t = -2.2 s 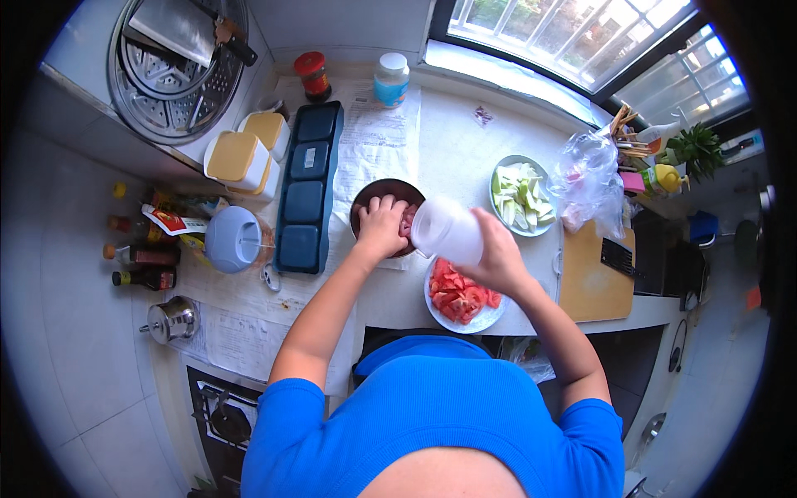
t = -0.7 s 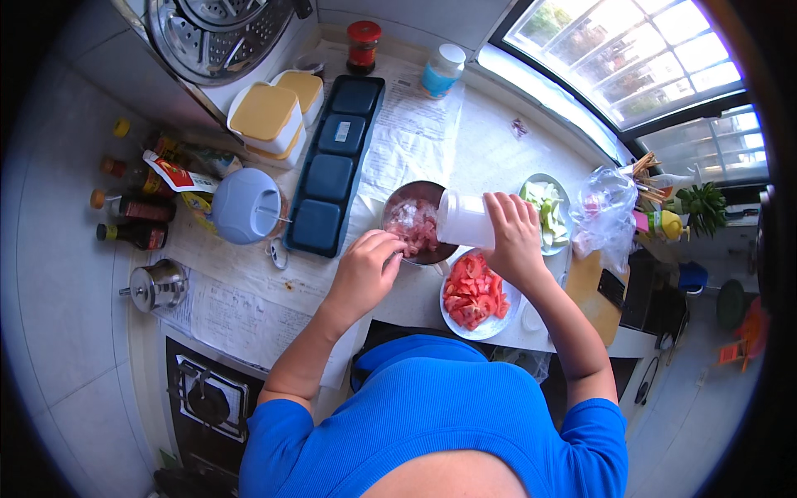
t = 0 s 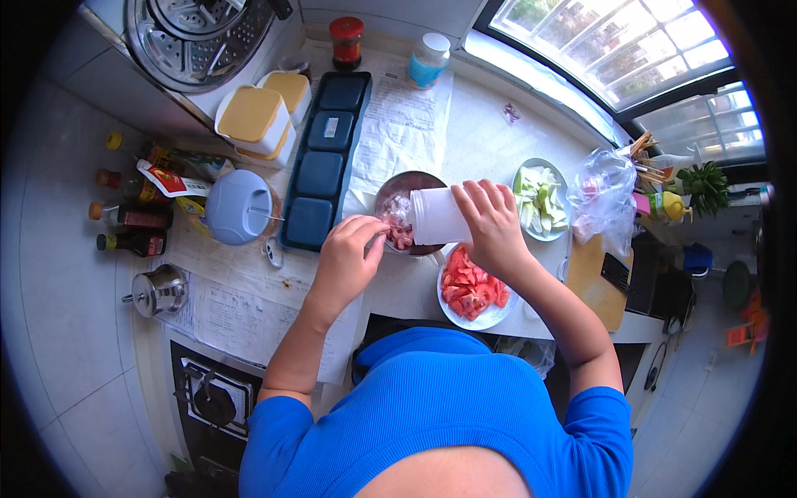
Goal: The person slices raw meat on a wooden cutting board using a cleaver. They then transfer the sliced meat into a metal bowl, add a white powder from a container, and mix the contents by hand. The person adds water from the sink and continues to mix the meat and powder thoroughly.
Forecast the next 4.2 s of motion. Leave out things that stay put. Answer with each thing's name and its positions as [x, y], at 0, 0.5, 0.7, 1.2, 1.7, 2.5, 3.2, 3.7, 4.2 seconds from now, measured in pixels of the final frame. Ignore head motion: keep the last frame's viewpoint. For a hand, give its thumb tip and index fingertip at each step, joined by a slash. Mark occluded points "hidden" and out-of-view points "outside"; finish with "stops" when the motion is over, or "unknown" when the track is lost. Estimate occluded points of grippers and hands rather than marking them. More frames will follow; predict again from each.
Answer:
translucent plastic powder jar: [446, 215] [434, 223] [433, 221] [470, 219] [452, 220] [439, 213] [455, 211] [469, 217] [477, 227]
right hand: [474, 227]/[458, 187] [465, 230]/[444, 190] [464, 231]/[441, 192] [498, 233]/[481, 190] [482, 237]/[467, 192] [468, 225]/[452, 183] [484, 230]/[474, 182] [493, 232]/[487, 187] [504, 246]/[493, 201]

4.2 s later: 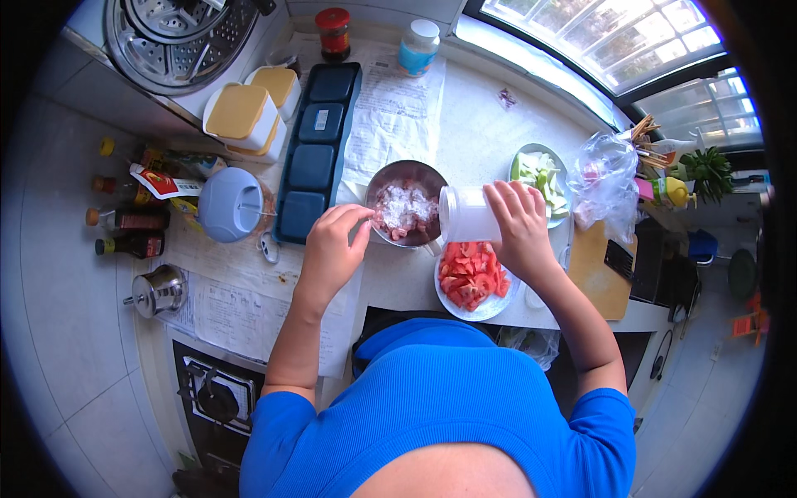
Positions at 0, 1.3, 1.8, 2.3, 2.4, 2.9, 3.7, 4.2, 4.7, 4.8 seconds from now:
translucent plastic powder jar: [473, 214] [429, 206] [456, 211] [464, 204] [467, 209] [474, 208] [453, 211] [472, 203] stops
right hand: [503, 234]/[489, 187] [463, 219]/[442, 173] [486, 225]/[470, 180] [487, 226]/[480, 175] [490, 233]/[483, 182] [493, 229]/[496, 179] [479, 230]/[470, 179] [496, 225]/[490, 176] [495, 236]/[497, 185] [496, 229]/[492, 181]

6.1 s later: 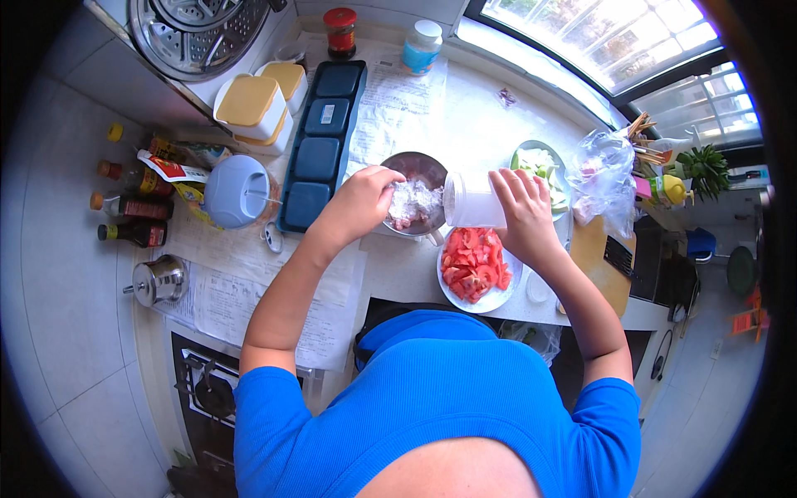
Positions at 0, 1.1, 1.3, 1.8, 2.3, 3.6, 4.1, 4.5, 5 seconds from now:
translucent plastic powder jar: [478, 200] [434, 193] [454, 192] [524, 174] [458, 276] [466, 314] [450, 308] [449, 305] [480, 296]
translucent round jar lid: [539, 288] [539, 288] [539, 288] [539, 288] [539, 288] [529, 317] [515, 305] [506, 311] [527, 291]
left hand: [391, 189]/[401, 179] [374, 186]/[384, 175] [373, 187]/[382, 176] [390, 185]/[399, 173] [419, 202]/[430, 189] [489, 259]/[490, 254] [469, 259]/[468, 254] [466, 256]/[470, 252] [420, 190]/[422, 182]
right hand: [500, 219]/[494, 170] [464, 211]/[448, 161] [469, 224]/[475, 162] [503, 201]/[531, 165] [457, 324]/[467, 255] [529, 345]/[506, 291] [497, 343]/[484, 277] [494, 342]/[473, 275] [522, 328]/[489, 244]

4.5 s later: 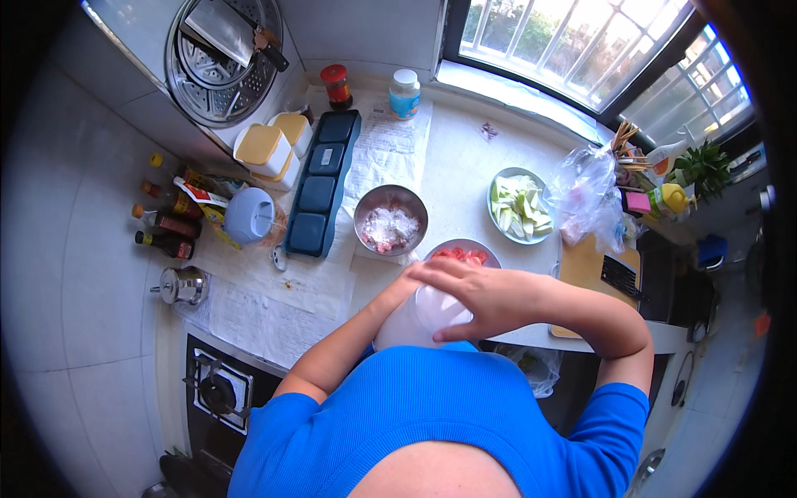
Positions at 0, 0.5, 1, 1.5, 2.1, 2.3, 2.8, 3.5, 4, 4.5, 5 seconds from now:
translucent plastic powder jar: [421, 317] [419, 293] [371, 77] [365, 85] [370, 89] [370, 89] [370, 89] [370, 89] [370, 89] hidden hidden
translucent round jar lid: [446, 308] [447, 280] [372, 61] [363, 72] [367, 71] [367, 71] [367, 71] hidden hidden hidden hidden
metal bowl with small handle: [391, 220] [391, 220] [391, 220] [391, 220] [384, 224] [411, 238] [551, 415] [622, 405] [674, 330] [661, 285] [664, 273]
sliced raw meat: [390, 227] [390, 227] [390, 227] [390, 227] [384, 228] [412, 246] [557, 426] [625, 410] [674, 333] [664, 289] [669, 277]
left hand: [444, 277]/[450, 274] [393, 216]/[396, 209] [313, 234]/[317, 230] [292, 234]/[294, 229] [326, 239]/[330, 232] [353, 235]/[359, 230] [545, 385]/[549, 384] [639, 373]/[640, 373] [686, 338]/[689, 337] [693, 292]/[694, 289] [647, 284]/[636, 282]
right hand: [435, 336]/[421, 279] [453, 319]/[416, 244] [364, 84]/[367, 45] [363, 91]/[369, 78] [397, 249]/[392, 269] [421, 269]/[408, 289] [541, 439]/[517, 448] [611, 424]/[598, 427] [666, 347]/[657, 350] [660, 298]/[654, 298] [664, 289]/[655, 300]

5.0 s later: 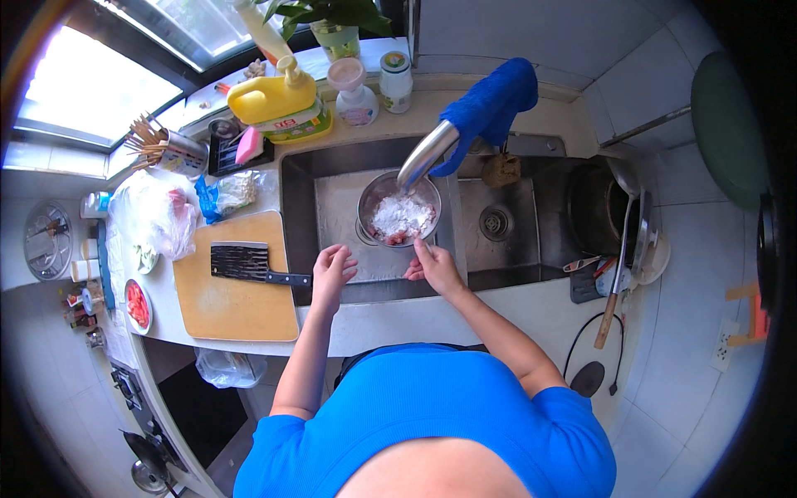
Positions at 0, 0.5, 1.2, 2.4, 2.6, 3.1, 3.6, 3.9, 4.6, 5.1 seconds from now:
metal bowl with small handle: [398, 209] [403, 212] [385, 191] [405, 208] [404, 210] [396, 218] [381, 305] [377, 319] [371, 316] [371, 318]
sliced raw meat: [401, 218] [403, 221] [384, 196] [399, 210] [399, 212] [397, 224] [381, 317] [389, 338] [387, 332] [386, 328]
left hand: [343, 246]/[343, 242] [360, 228]/[376, 232] [366, 226]/[363, 207] [379, 229]/[381, 216] [379, 233]/[379, 216] [375, 248]/[373, 228] [348, 324]/[339, 305] [394, 330]/[398, 307] [385, 321]/[389, 296] [384, 329]/[389, 303]
right hand: [415, 238]/[410, 259] [421, 246]/[414, 266] [473, 189]/[476, 191] [511, 131]/[511, 133] [510, 132]/[510, 132] [456, 246]/[453, 236] [418, 330]/[418, 335] [414, 338]/[417, 342] [405, 335]/[410, 339] [405, 337]/[410, 342]

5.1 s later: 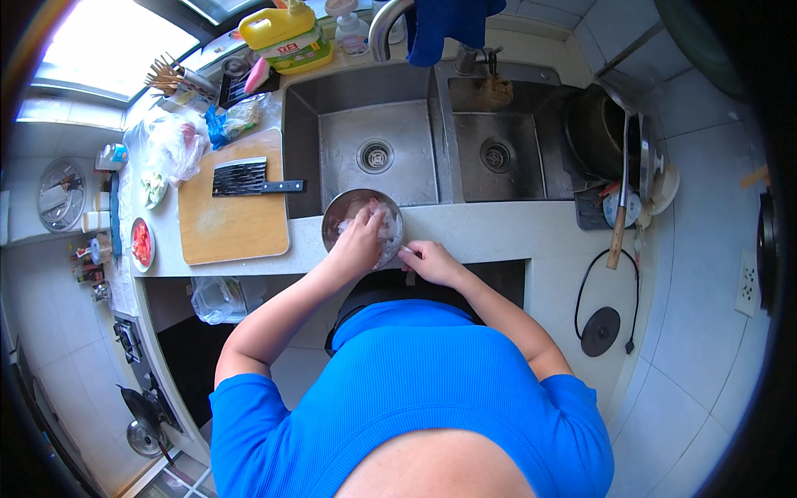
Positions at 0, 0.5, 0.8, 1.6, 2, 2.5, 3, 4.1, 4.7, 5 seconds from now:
left hand: [376, 241]/[381, 212] [376, 232]/[380, 204] [383, 236]/[381, 205] [382, 247]/[393, 225] [385, 237]/[390, 230] [376, 252]/[389, 236] [364, 228]/[377, 202] [364, 234]/[370, 211] [381, 233]/[385, 218] [377, 234]/[377, 204]

